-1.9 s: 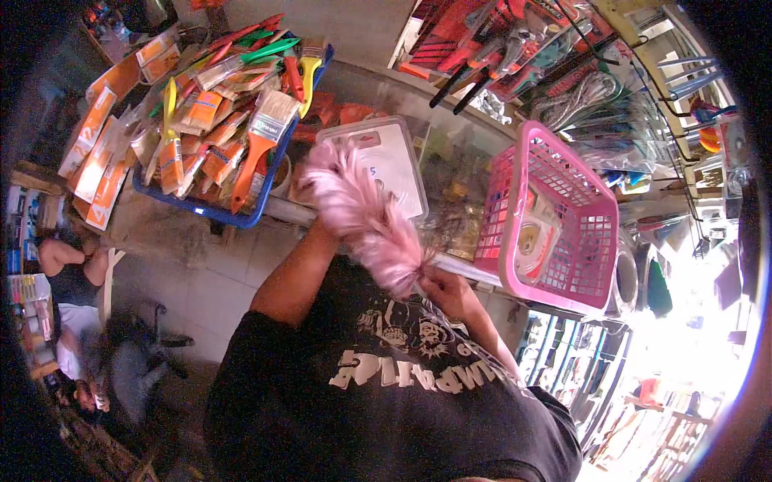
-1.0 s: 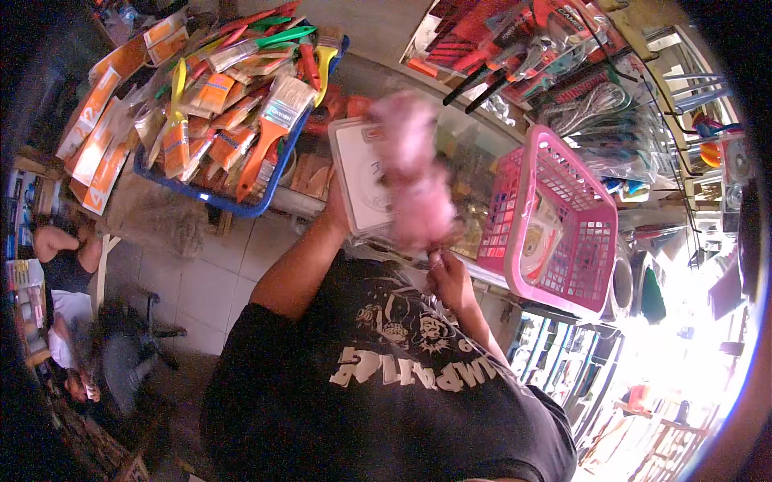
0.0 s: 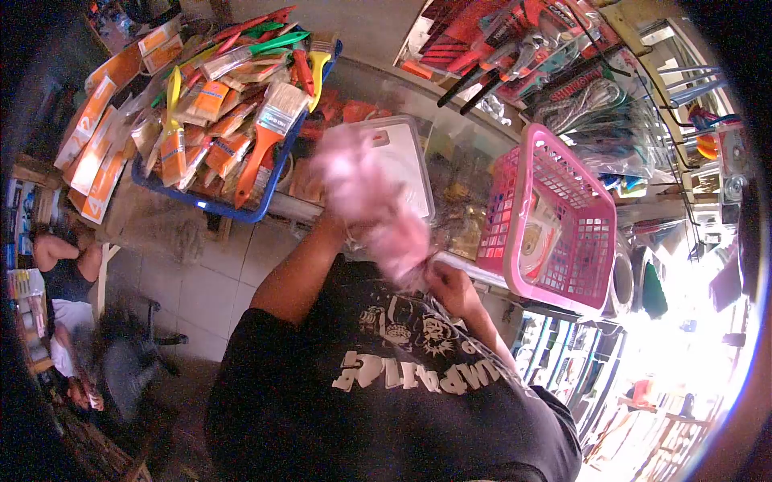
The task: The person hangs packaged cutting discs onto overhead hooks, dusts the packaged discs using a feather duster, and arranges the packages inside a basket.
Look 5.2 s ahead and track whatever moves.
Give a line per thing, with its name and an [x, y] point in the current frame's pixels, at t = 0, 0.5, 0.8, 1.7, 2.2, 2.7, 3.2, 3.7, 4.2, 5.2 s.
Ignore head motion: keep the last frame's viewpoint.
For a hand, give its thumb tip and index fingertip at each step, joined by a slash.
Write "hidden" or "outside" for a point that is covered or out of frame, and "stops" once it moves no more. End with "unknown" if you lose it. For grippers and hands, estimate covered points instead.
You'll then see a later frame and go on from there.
pink feather duster: [372, 211] [361, 217] [364, 220] [414, 182] [395, 192] [368, 215] [366, 212] [378, 191] [400, 170] [418, 169]
Makita cutting disc package: [388, 172] [384, 173] [386, 175] [375, 182] [373, 180] [394, 170] [394, 170] [375, 165] [377, 161] [392, 163]
left hand: [351, 149]/[394, 145] [385, 170]/[372, 142] [356, 172]/[375, 155] [356, 166]/[378, 149] [353, 163]/[378, 150] [357, 152]/[397, 146] [359, 142]/[408, 138] [342, 149]/[376, 143] [371, 148]/[389, 132] [378, 143]/[410, 135]
right hand: [428, 268]/[428, 264] [421, 278]/[422, 272] [426, 276]/[424, 272] [428, 266]/[425, 268] [429, 265]/[429, 273] [431, 267]/[432, 278] [432, 262]/[432, 273] [429, 260]/[433, 266] [428, 250]/[430, 253] [433, 252]/[425, 257]

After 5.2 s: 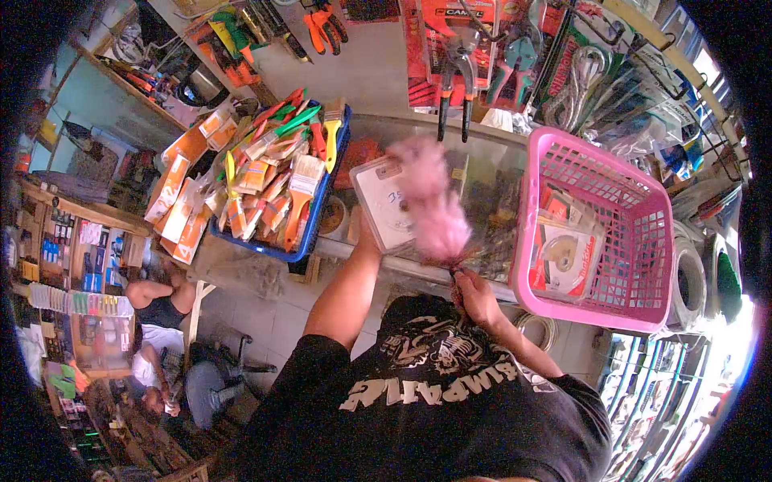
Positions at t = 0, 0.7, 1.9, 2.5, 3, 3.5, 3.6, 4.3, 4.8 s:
pink feather duster: [432, 202] [384, 235] [423, 216] [393, 242] [393, 242] [411, 223] [395, 232] [420, 214] [433, 206]
left hand: [380, 188]/[407, 176] [380, 191]/[407, 180] [382, 200]/[404, 184] [378, 202]/[399, 183] [405, 208]/[406, 180] [413, 213]/[407, 176] [410, 208]/[402, 173] [393, 201]/[400, 181] [394, 200]/[401, 179]
right hand: [454, 277]/[452, 284] [440, 293]/[441, 289] [451, 294]/[450, 289] [449, 296]/[451, 297] [449, 294]/[449, 297] [449, 296]/[449, 296] [448, 297]/[449, 294] [448, 288]/[450, 293] [451, 289]/[452, 289]

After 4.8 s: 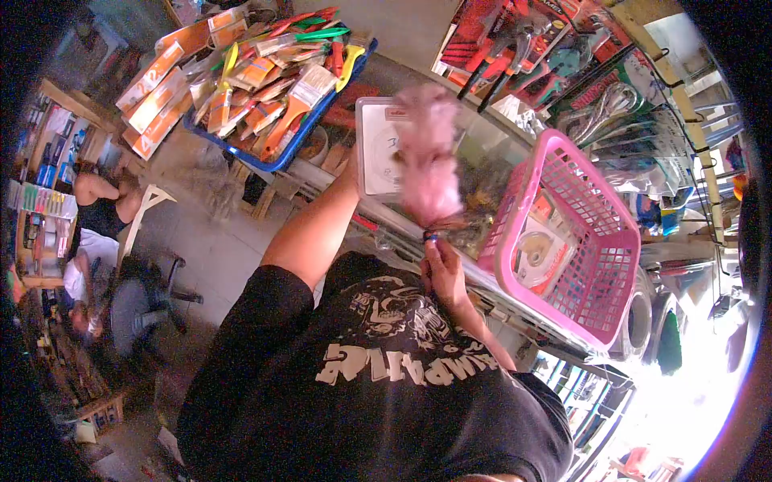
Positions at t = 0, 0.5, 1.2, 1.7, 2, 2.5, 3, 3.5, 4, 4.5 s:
pink feather duster: [429, 160] [440, 157] [413, 163] [409, 164] [435, 160] [430, 165] [408, 167] [394, 175] [378, 183] [369, 182]
left hand: [399, 138]/[409, 123] [397, 137]/[408, 122] [399, 138]/[410, 123] [400, 141]/[410, 124] [407, 155]/[409, 129] [372, 121]/[409, 121] [372, 119]/[409, 119] [375, 119]/[413, 119] stops

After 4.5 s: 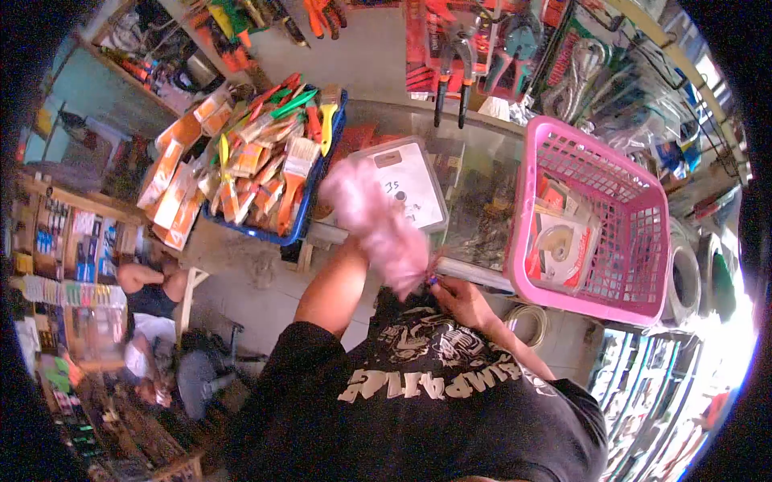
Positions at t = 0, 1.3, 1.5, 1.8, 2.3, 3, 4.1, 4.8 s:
pink feather duster: [378, 229] [387, 219] [438, 193] [418, 201] [424, 192] [426, 189] [439, 177] [371, 123]
Makita cutting disc package: [398, 189] hidden hidden hidden hidden [389, 193] [341, 206] [302, 232]
right hand: [440, 283]/[441, 281] [443, 279]/[443, 282] [453, 272]/[453, 275] [448, 276]/[448, 278] [447, 273]/[448, 274] [446, 271]/[445, 271] [452, 263]/[453, 267] [373, 228]/[380, 200]

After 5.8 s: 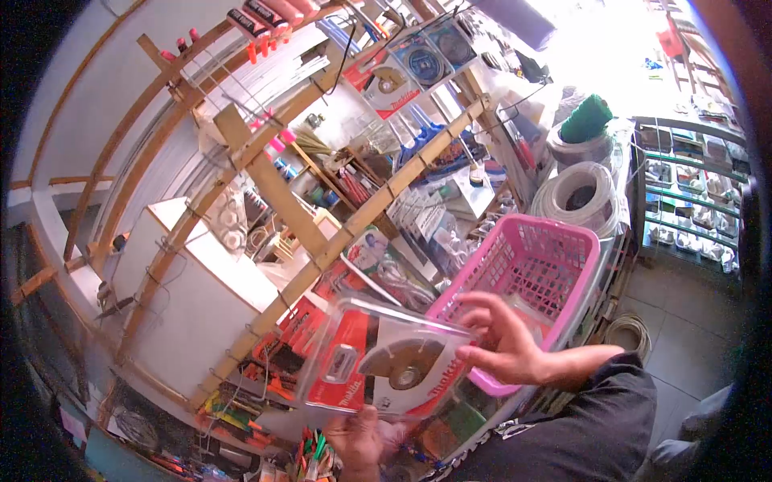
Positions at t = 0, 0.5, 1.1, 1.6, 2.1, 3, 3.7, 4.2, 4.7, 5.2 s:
Makita cutting disc package: [386, 361] [429, 103] [426, 50] [433, 57] [411, 63] [377, 84] hidden hidden hidden hidden
Makita cutting disc package: [531, 319] [531, 319] [531, 319] [531, 319] [531, 319] [531, 319] [531, 319] [531, 319] [508, 344] [513, 338]
left hand: [368, 409]/[350, 392] [400, 120]/[397, 133] [404, 43]/[406, 51] [407, 41]/[407, 51] [395, 69]/[398, 77] [408, 145]/[401, 148] [500, 324]/[499, 301] [501, 341]/[495, 334] [507, 346]/[488, 338] [498, 338]/[485, 327]
right hand: [459, 358]/[457, 304] [459, 115]/[453, 60] [440, 42]/[442, 15] [441, 45]/[440, 25] [413, 98]/[406, 46] [381, 97]/[367, 69] [486, 238]/[468, 215] [521, 324]/[519, 311] [519, 325]/[506, 305] [515, 312]/[513, 302]

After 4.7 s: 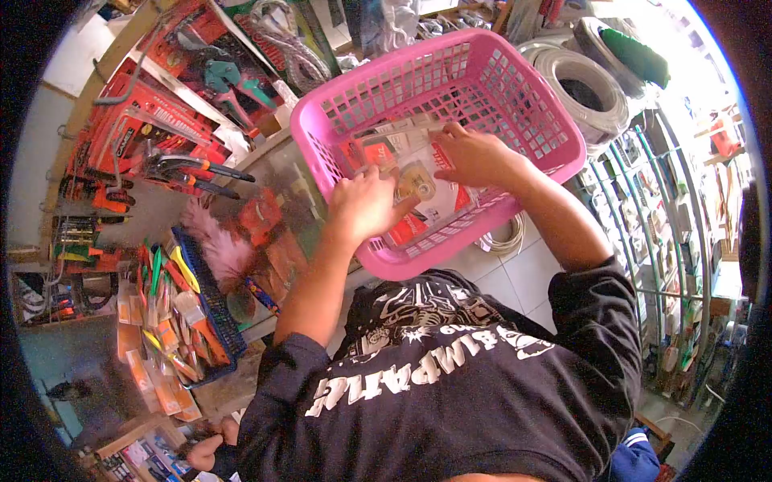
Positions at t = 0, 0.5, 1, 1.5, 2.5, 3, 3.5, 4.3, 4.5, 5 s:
Makita cutting disc package: [414, 190] [426, 188] [431, 167] [460, 102] [494, 74] [500, 65] [482, 71] [464, 93] [462, 106] [270, 303]
yellow and gray cutting disc packages: hidden hidden [428, 219] [430, 189] [436, 173] [421, 143] [406, 149] [408, 173] stops
left hand: [415, 202]/[390, 171] [409, 185]/[395, 156] [403, 163]/[368, 124] [397, 184]/[385, 169] [401, 150]/[399, 143] [367, 120]/[367, 113] [366, 120]/[360, 117] [337, 114]/[336, 103] [299, 153]/[296, 145] [260, 324]/[255, 296]
right hand: [442, 176]/[435, 137] [446, 158]/[448, 141] [458, 129]/[461, 123] [500, 85]/[505, 85] [536, 78]/[537, 82] [552, 79]/[546, 81] [537, 76]/[534, 76] [526, 94]/[517, 91] [528, 120]/[519, 114] [314, 298]/[321, 288]

